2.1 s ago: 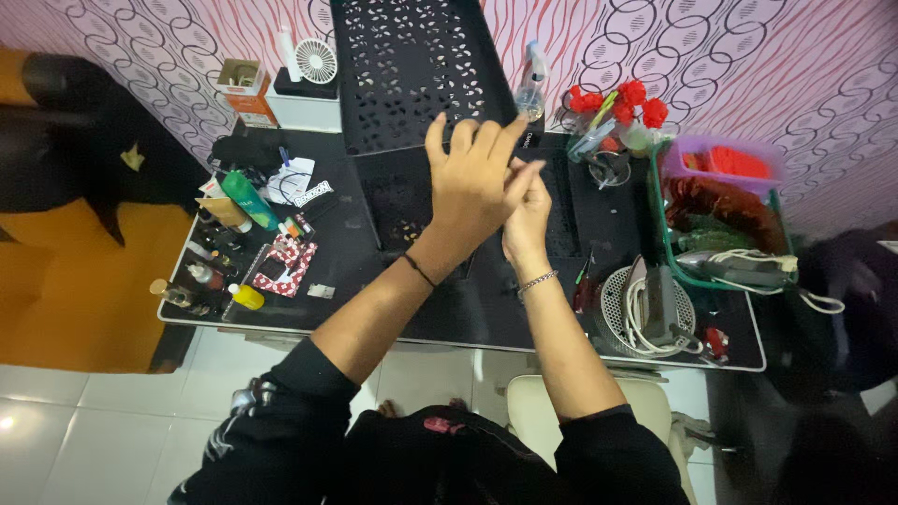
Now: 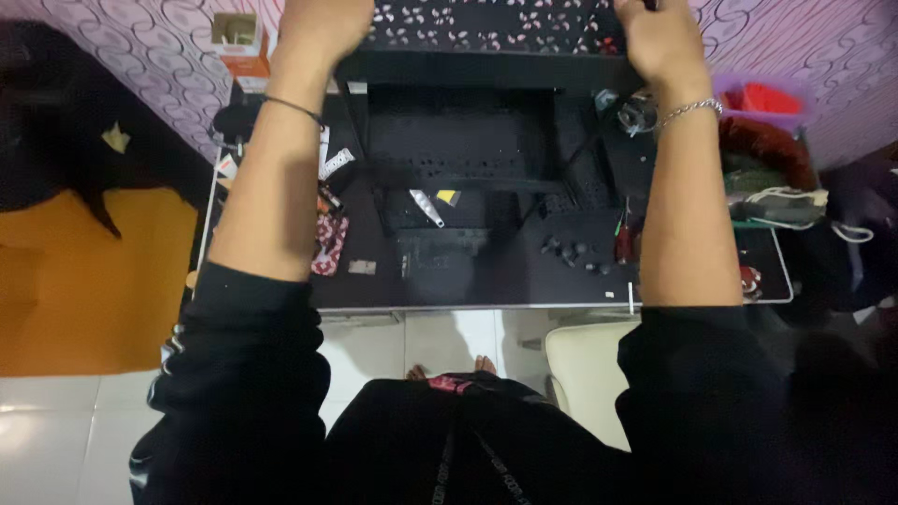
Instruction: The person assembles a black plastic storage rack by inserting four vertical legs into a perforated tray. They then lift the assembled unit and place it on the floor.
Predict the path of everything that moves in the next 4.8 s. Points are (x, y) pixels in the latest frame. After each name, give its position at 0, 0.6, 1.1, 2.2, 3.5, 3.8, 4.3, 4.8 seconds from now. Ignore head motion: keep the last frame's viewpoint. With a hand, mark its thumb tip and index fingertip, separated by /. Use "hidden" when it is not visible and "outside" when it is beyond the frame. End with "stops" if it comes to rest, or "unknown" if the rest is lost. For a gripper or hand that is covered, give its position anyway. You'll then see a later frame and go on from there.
black plastic tiered rack: (477, 77) (479, 74) (479, 70) (507, 71) stops
black plastic rod: hidden hidden hidden hidden (584, 170) (578, 186) outside outside
right hand: (622, 2)/outside (606, 6)/outside outside (689, 49)/(686, 37) (586, 213)/(594, 200) (595, 208)/(598, 196) outside (347, 12)/outside

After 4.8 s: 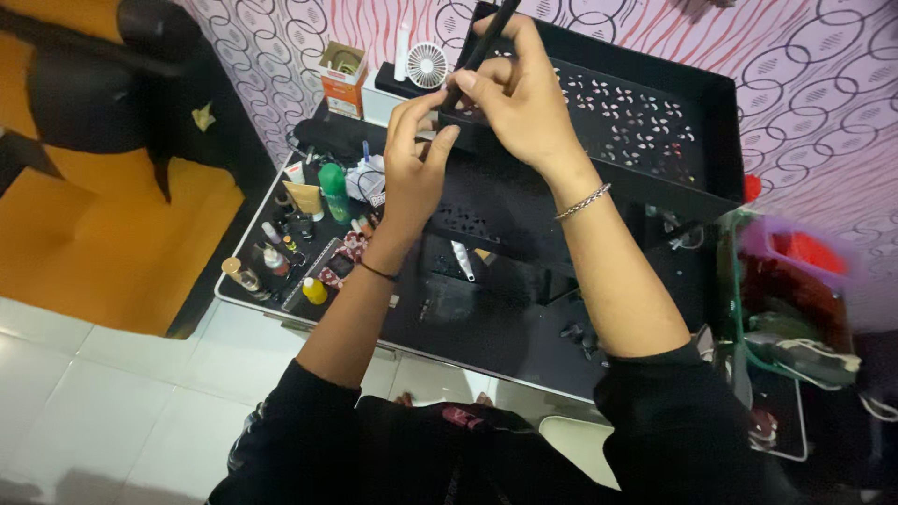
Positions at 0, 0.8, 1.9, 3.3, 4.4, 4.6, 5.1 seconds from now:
black plastic rod: (488, 35) (465, 29) outside stops
black plastic rod: hidden hidden hidden hidden (705, 251) (705, 251) (638, 240)
left hand: (455, 130)/(442, 95) (460, 139)/(442, 103) (662, 214)/(689, 213) (724, 221)/(719, 199) (714, 219)/(712, 199) (706, 223)/(705, 203) (711, 234)/(718, 207)
right hand: (464, 76)/(479, 32) (452, 104)/(451, 70) (686, 249)/(686, 247) (799, 169)/(810, 145) (784, 161)/(784, 144) (644, 243)/(637, 244) (583, 282)/(593, 274)

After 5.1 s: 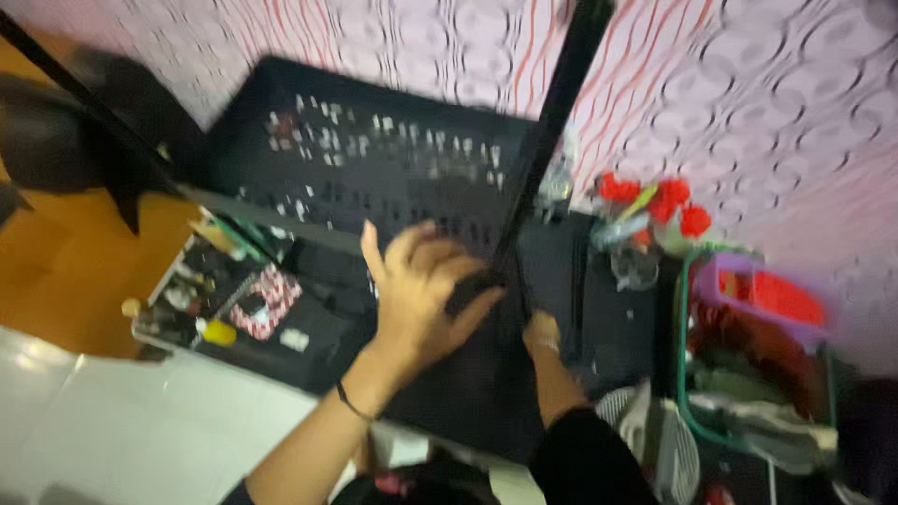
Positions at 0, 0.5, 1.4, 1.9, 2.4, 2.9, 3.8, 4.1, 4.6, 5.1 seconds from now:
black plastic rod: (522, 288) (666, 176) outside outside outside outside stops
black plastic rod: hidden hidden hidden hidden hidden hidden hidden (630, 191) (443, 137) outside
left hand: (495, 292)/(477, 265) (443, 164)/(447, 153) (505, 103)/(506, 97) (512, 112)/(503, 105) (504, 109)/(506, 96) (513, 89)/(531, 83) (487, 124)/(517, 65) (458, 45)/outside outside (291, 69)/(290, 31)
right hand: (519, 327)/(533, 318) (589, 221)/(606, 214) (523, 82)/(537, 37) (534, 69)/(537, 52) (522, 80)/(521, 66) (564, 214)/(573, 202) (519, 323)/(528, 311) (560, 227)/(575, 234) (407, 128)/(418, 118) outside

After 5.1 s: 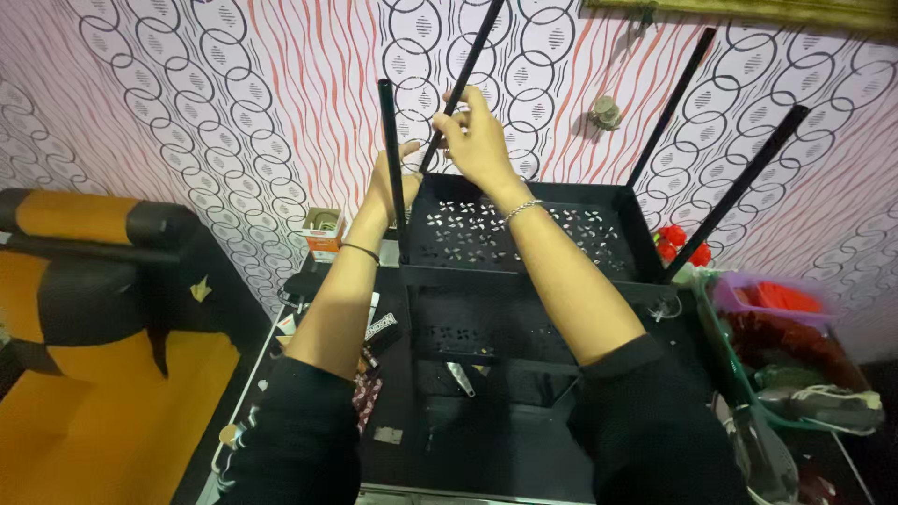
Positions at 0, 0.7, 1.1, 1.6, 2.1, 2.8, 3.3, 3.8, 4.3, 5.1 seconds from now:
black plastic tiered rack: (512, 274) (512, 274) (512, 274) (512, 274) (512, 274) (519, 267) (534, 265) (534, 289) (381, 465) outside
black plastic rod: (394, 161) (394, 161) (394, 161) (394, 161) (394, 161) (401, 158) (411, 201) (398, 306) outside outside
black plastic rod: (737, 192) (737, 192) (737, 192) (737, 192) (737, 192) (740, 192) (733, 215) (764, 244) (596, 372) outside
black plastic rod: (671, 108) (671, 108) (671, 108) (671, 108) (671, 108) (641, 166) (648, 167) hidden hidden (296, 495)
black plastic rod: (463, 77) (433, 85) (431, 85) (422, 81) (420, 78) (425, 147) (434, 167) hidden hidden outside
left hand: (416, 174)/(414, 146) (409, 176)/(423, 155) (428, 177)/(420, 158) (423, 186)/(421, 180) (401, 151)/(399, 131) (412, 212)/(417, 195) (431, 247)/(427, 208) (408, 303)/(391, 265) outside outside
right hand: (438, 118)/(448, 101) (422, 125)/(427, 107) (421, 123)/(422, 110) (417, 137)/(417, 121) (424, 151)/(434, 93) (696, 227)/(697, 219) (664, 256)/(670, 226) (700, 255)/(678, 215) (526, 359)/(506, 335) outside

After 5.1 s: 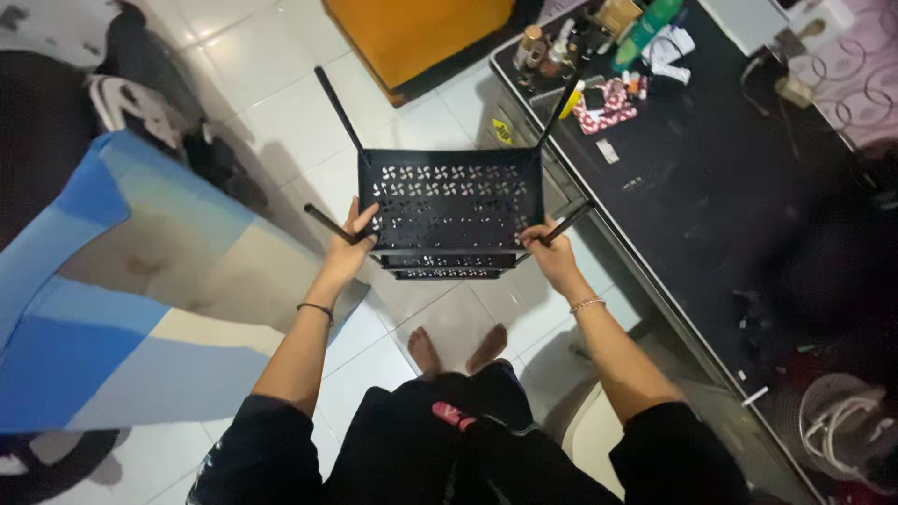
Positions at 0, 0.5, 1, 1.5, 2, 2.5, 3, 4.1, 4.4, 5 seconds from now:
black plastic tiered rack: (449, 210) (442, 246) (431, 238) (440, 255) (450, 274) (454, 291) (448, 282) (461, 297) stops
black plastic rod: (330, 224) (334, 261) (335, 258) (355, 265) (366, 294) (380, 308) (386, 320) (404, 340) stops
black plastic rod: (567, 223) (531, 272) (520, 279) (527, 288) (531, 324) (528, 340) (527, 308) hidden hidden hidden
black plastic rod: (561, 105) (525, 165) (513, 174) (516, 192) (527, 227) (530, 263) (515, 232) (531, 245) stops
black plastic rod: (338, 108) (345, 163) (344, 160) (365, 175) (378, 205) (397, 234) (374, 248) (411, 256) stops
black perforated tray: hidden hidden hidden hidden hidden hidden hidden (889, 303) (889, 295) (801, 193)
left hand: (376, 240)/(373, 202) (374, 270)/(381, 247) (369, 260)/(364, 241) (384, 276)/(387, 263) (392, 295)/(388, 280) (393, 306)/(389, 300) (392, 314)/(393, 315) (448, 382)/(425, 365) (444, 390)/(424, 375) (436, 315)/(434, 308)
right hand: (529, 243)/(523, 240) (506, 280)/(510, 256) (485, 276)/(490, 254) (495, 289)/(492, 286) (505, 311)/(509, 303) (518, 337)/(523, 335) (524, 306)/(524, 303) (806, 330)/(777, 339) (808, 323)/(789, 325) (775, 298)/(763, 302)

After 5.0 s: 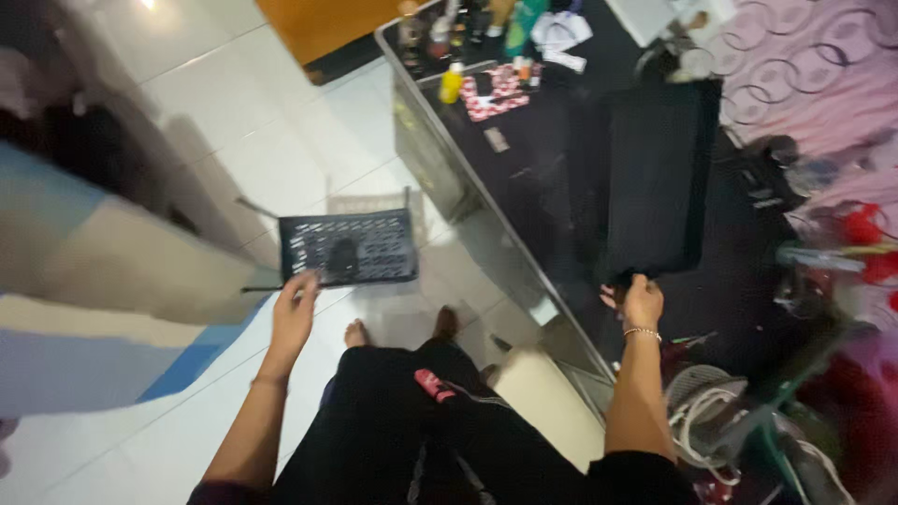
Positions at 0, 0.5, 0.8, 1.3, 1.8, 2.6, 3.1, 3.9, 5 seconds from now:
black perforated tray: (657, 175) (382, 173) (356, 207) (359, 217) (362, 213) (358, 221) (353, 218) (351, 215) (337, 219)
left hand: (313, 284)/(315, 278) (280, 211)/(293, 208) (283, 257)/(284, 246) (286, 264)/(282, 250) (288, 261)/(286, 255) (285, 265)/(286, 261) (277, 258)/(281, 254) (377, 260)/(387, 236) (395, 274)/(424, 245)
right hand: (638, 274)/(629, 278) (478, 200)/(485, 205) (442, 213)/(455, 209) (434, 224)/(446, 217) (434, 223)/(446, 217) (429, 229)/(443, 225) (427, 232)/(440, 228) (435, 242)/(432, 251) (419, 275)/(422, 267)

